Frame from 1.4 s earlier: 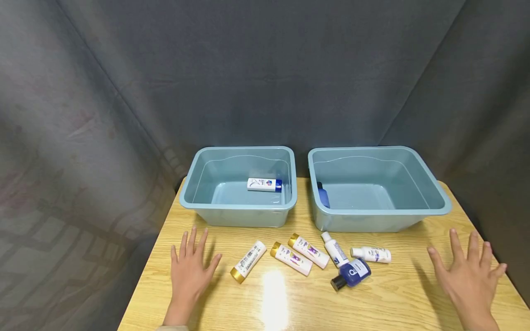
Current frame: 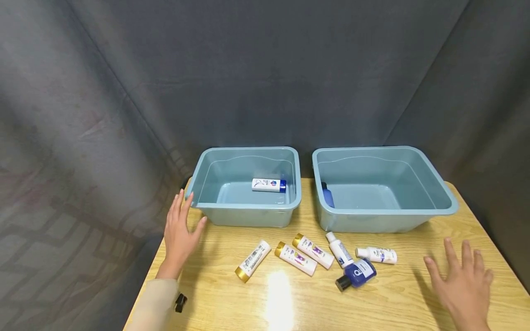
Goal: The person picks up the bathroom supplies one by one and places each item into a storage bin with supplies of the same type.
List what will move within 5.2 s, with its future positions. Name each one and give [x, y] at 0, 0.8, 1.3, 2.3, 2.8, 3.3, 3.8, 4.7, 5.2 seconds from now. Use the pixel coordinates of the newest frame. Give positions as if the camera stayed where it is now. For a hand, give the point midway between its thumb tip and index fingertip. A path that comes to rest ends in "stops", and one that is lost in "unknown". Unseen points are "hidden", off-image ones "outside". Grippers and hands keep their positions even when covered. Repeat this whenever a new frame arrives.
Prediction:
left hand: [200, 206] [195, 195] stops
right hand: [448, 249] [438, 251] [420, 252] [366, 259] [345, 267] [324, 269] [303, 271] [270, 276] [258, 271]

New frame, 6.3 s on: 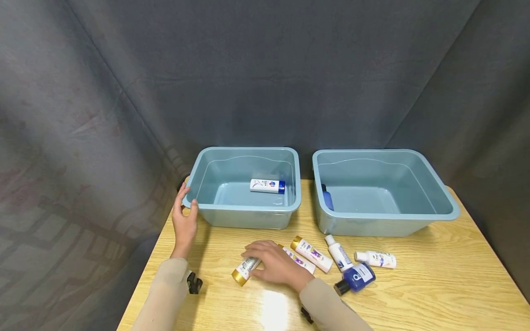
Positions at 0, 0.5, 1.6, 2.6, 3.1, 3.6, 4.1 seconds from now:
white bottle with gold cap: [249, 264] [249, 265] [249, 266] [249, 255] [244, 247] [240, 238] [239, 224]
right hand: [247, 268] [247, 269] [246, 272] [246, 259] [242, 251] [238, 241] [237, 227]

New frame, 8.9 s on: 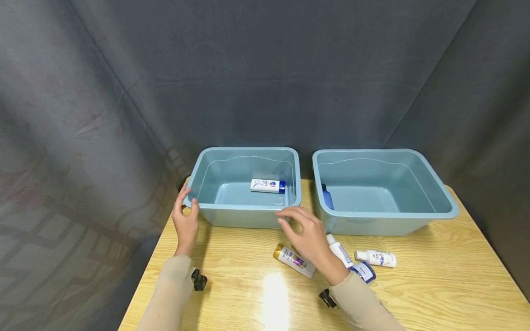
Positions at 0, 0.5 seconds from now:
right hand: [280, 220] [288, 230]

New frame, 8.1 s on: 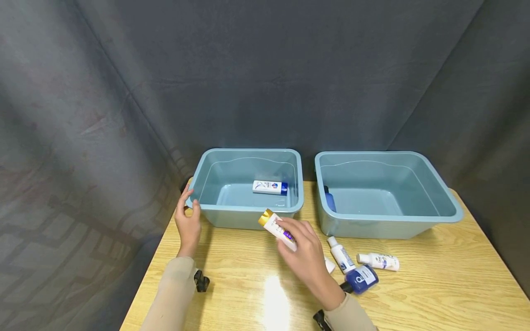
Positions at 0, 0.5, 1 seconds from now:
white bottle with gold cap: [280, 231] [277, 219] [275, 210]
right hand: [280, 232] [277, 221] [275, 212]

